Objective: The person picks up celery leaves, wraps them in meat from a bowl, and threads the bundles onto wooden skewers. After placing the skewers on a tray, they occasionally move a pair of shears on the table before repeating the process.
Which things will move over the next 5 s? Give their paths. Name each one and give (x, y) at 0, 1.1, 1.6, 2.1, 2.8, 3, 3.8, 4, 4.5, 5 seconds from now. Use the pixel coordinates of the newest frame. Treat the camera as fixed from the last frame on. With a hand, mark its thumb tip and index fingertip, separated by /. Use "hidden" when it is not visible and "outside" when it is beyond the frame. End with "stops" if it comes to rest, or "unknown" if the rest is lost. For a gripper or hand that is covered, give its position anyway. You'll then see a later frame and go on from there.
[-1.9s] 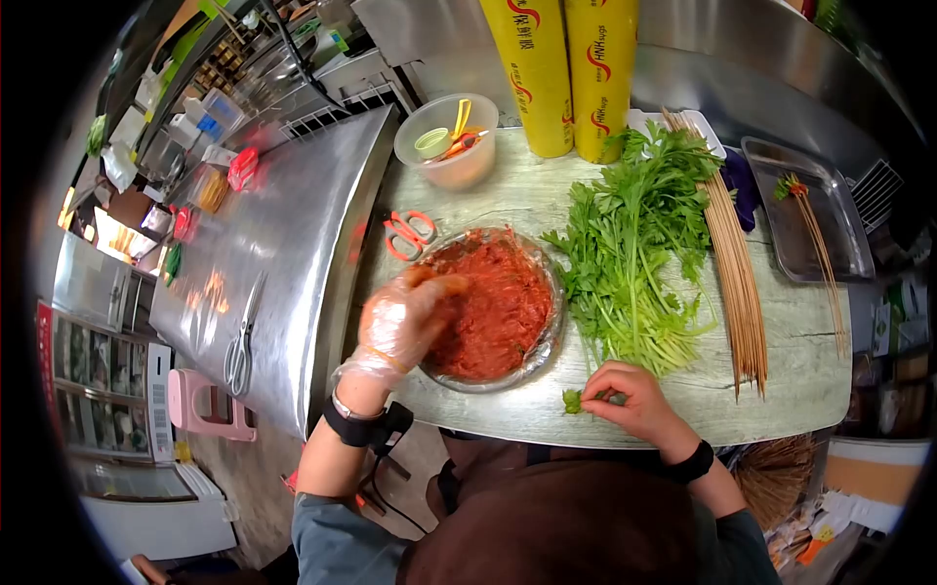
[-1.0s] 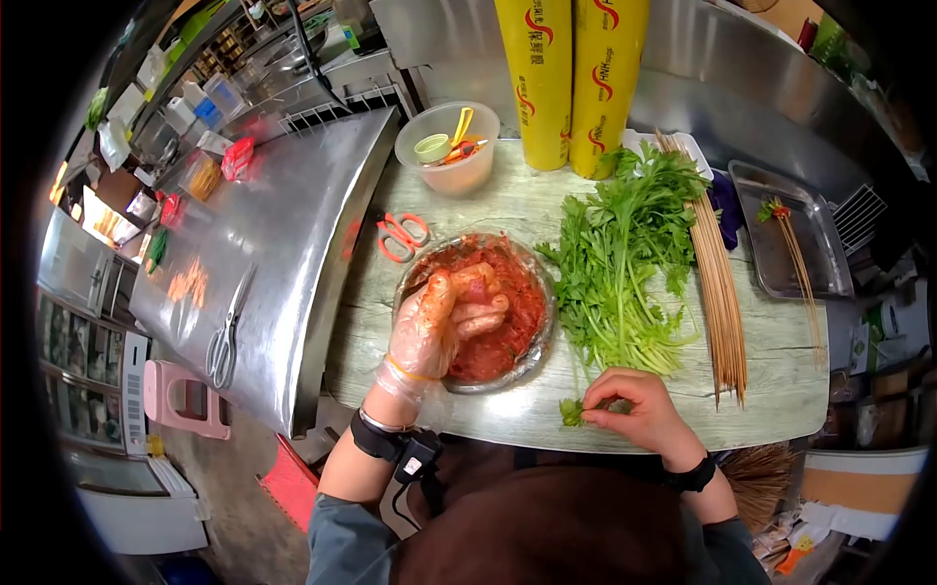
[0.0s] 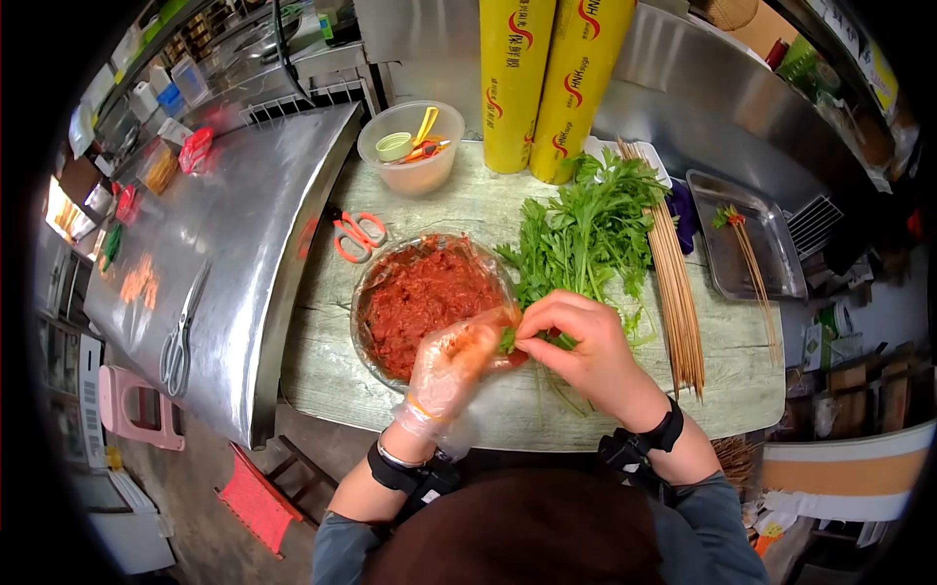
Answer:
small folded celery leaf bundle: (508, 341) (511, 327) (486, 308) (490, 305) (480, 320) (479, 321) (497, 304) (502, 304) (498, 305) (475, 291)
marinated red meat slice: (505, 351) (498, 346) (481, 332) (480, 330) (494, 335) (495, 335) (489, 328) (492, 329) (490, 328) (475, 313)
pair of wooden skewers: hidden (684, 272) (695, 267) (615, 324) (643, 286) (650, 286) (660, 296) (657, 299) (660, 293) (656, 348)
left hand: (495, 331)/(506, 313) (489, 334)/(493, 316) (465, 321)/(462, 295) (467, 320)/(465, 296) (493, 328)/(495, 300) (488, 327)/(489, 303) (481, 322)/(484, 297) (486, 323)/(488, 298) (472, 312)/(486, 298) (453, 306)/(462, 286)
right hand: (527, 345)/(530, 335) (687, 275)/(693, 284) (712, 251)/(700, 252) (563, 327)/(546, 338) (622, 271)/(594, 287) (618, 271)/(594, 289) (631, 276)/(601, 290) (625, 280)/(595, 295) (612, 276)/(586, 289) (607, 319)/(578, 324)

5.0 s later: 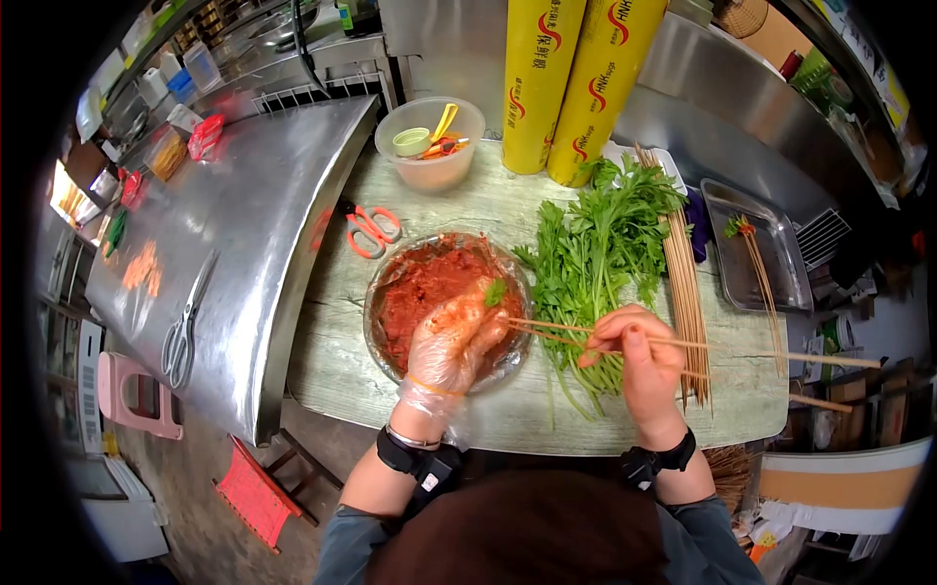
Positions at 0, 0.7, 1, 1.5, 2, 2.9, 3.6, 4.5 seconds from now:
small folded celery leaf bundle: (495, 292) (475, 280) (468, 277) (487, 285) (714, 197) hidden hidden hidden
marinated red meat slice: (495, 314) (477, 301) (473, 300) (488, 309) (717, 202) hidden hidden hidden
pair of wooden skewers: (681, 357) (630, 411) (623, 436) (619, 436) (775, 293) stops
leafy celery stalk: hidden hidden hidden hidden hidden hidden (617, 286) (546, 298)
left hand: (473, 307)/(481, 287) (456, 303)/(462, 282) (453, 302)/(452, 280) (465, 310)/(461, 292) (435, 312)/(424, 270) (455, 311)/(448, 282) (567, 356)/(567, 327) (541, 319)/(553, 315)
right hand: (632, 326)/(603, 331) (556, 363)/(549, 354) (535, 365)/(523, 356) (507, 343)/(501, 327) (788, 317)/(776, 298) (639, 286)/(638, 283) (623, 306)/(622, 299) (656, 297)/(638, 309)

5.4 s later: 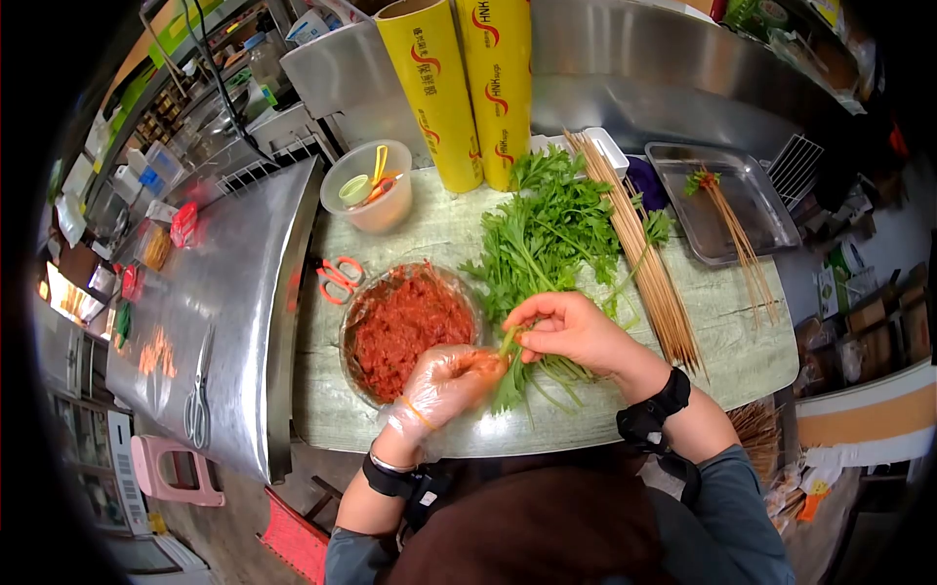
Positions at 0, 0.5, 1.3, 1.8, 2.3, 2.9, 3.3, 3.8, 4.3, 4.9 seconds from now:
leafy celery stalk: (508, 355) (508, 364) (488, 348) (490, 347) (507, 385) stops
left hand: (498, 369)/(504, 372) (478, 358)/(489, 344) (486, 362)/(487, 335) (476, 362)/(457, 318) (353, 345)/(347, 324) (395, 351)/(388, 341) (362, 330)/(373, 330) (369, 348)/(367, 340) (408, 387)/(408, 364) (410, 389)/(416, 366)
right hand: (519, 337)/(513, 332) (519, 349)/(517, 335) (508, 352)/(510, 335) (512, 352)/(508, 338) (524, 385)/(526, 377) stops

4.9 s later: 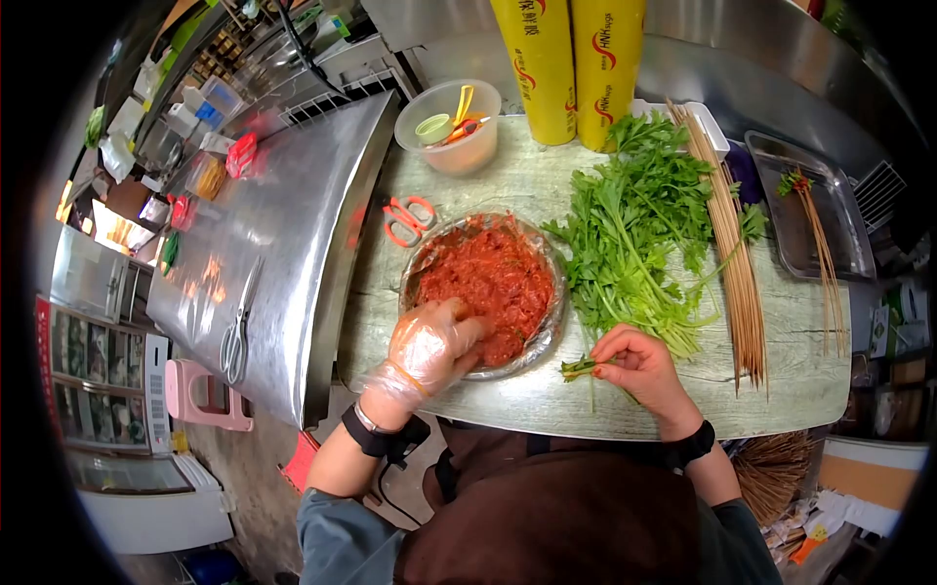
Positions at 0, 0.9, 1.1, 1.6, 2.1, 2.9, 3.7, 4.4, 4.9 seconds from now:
leafy celery stalk: (578, 369) (577, 370) (578, 371) (578, 372) (578, 372) (578, 373) (577, 372) (533, 336) (529, 315)
marinated red meat slice: hidden hidden hidden (432, 274) (430, 303) (416, 292) (463, 268) (536, 297) (535, 326)
left hand: (473, 352)/(484, 329) (460, 300)/(452, 292) (470, 306)/(458, 301) (438, 275)/(444, 264) (439, 300)/(431, 293) (420, 284)/(429, 281) (470, 286)/(476, 266) (518, 305)/(532, 283) (528, 318)/(530, 293)
right hand: (599, 370)/(602, 361) (599, 372)/(600, 361) (600, 371)/(601, 362) (599, 372)/(600, 361) (600, 372)/(601, 361) (598, 373)/(599, 362) (599, 374)/(599, 365) (565, 339)/(565, 328) (557, 324)/(557, 308)

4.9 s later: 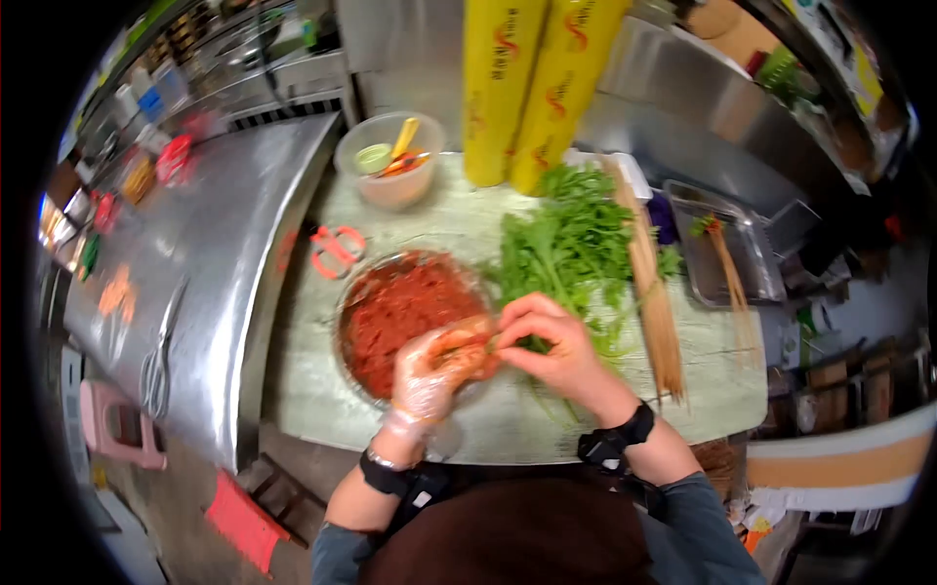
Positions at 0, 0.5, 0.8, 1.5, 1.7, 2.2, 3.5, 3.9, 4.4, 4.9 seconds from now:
leafy celery stalk: (476, 350) (488, 343) (485, 343) (488, 344) (487, 344) (465, 323) (473, 334) (475, 330) stops
thin leafy celery sprig: (668, 263) (672, 260) (663, 224) hidden hidden hidden hidden hidden hidden hidden
marinated red meat slice: (480, 360) (479, 362) (478, 363) (480, 364) (479, 364) (463, 348) (482, 354) (482, 347) (479, 348) (472, 347)
pair of wooden skewers: hidden hidden hidden (672, 268) (677, 261) (632, 292) (622, 293) (639, 287) stops
left hand: (475, 352)/(474, 329) (475, 349)/(475, 332) (475, 346)/(476, 331) (477, 350)/(477, 333) (474, 351)/(475, 333) (443, 334)/(441, 319) (477, 347)/(478, 325) (475, 342)/(469, 310) (455, 333)/(466, 317) (454, 339)/(463, 317)
right hand: (504, 356)/(505, 342) (659, 279)/(668, 284) (652, 265)/(657, 261) (666, 273)/(672, 277) (672, 269)/(679, 274) (656, 279)/(643, 278) (594, 280)/(573, 289) (596, 277)/(576, 288) (591, 273)/(572, 287) (583, 274)/(565, 288)

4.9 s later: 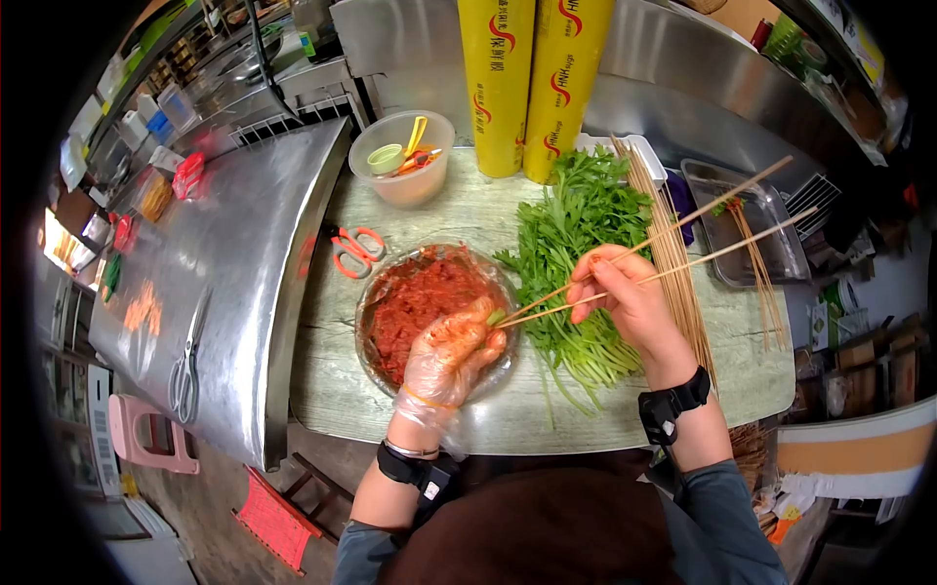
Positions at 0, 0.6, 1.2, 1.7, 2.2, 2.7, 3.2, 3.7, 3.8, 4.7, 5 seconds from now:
leafy celery stalk: (495, 317) (464, 303) (456, 300) (454, 299) (465, 304) (503, 283) (727, 200) stops
thin leafy celery sprig: hidden hidden hidden hidden hidden hidden hidden hidden hidden (648, 249) (649, 341)
marinated red meat slice: (493, 338) (468, 321) (461, 316) (460, 316) (467, 322) (514, 267) (731, 198) stops
pair of wooden skewers: (653, 262) (618, 397) (602, 413) (605, 409) (591, 438) (683, 310) (767, 267) stops
left hand: (473, 330)/(481, 308) (441, 317)/(444, 291) (435, 316)/(437, 291) (429, 315)/(434, 291) (442, 316)/(445, 294) (430, 315)/(416, 276) (428, 324)/(420, 296) (425, 322)/(425, 298) (427, 322)/(424, 296) (427, 322)/(428, 300) (429, 322)/(430, 300)
right hand: (597, 259)/(580, 274) (571, 361)/(549, 359) (538, 370)/(524, 358) (540, 367)/(526, 362) (501, 363)/(491, 350) (702, 326)/(684, 316) (768, 259)/(759, 249) (668, 279)/(664, 275) (626, 289)/(626, 282) (642, 285)/(625, 279) (631, 323)/(619, 320)

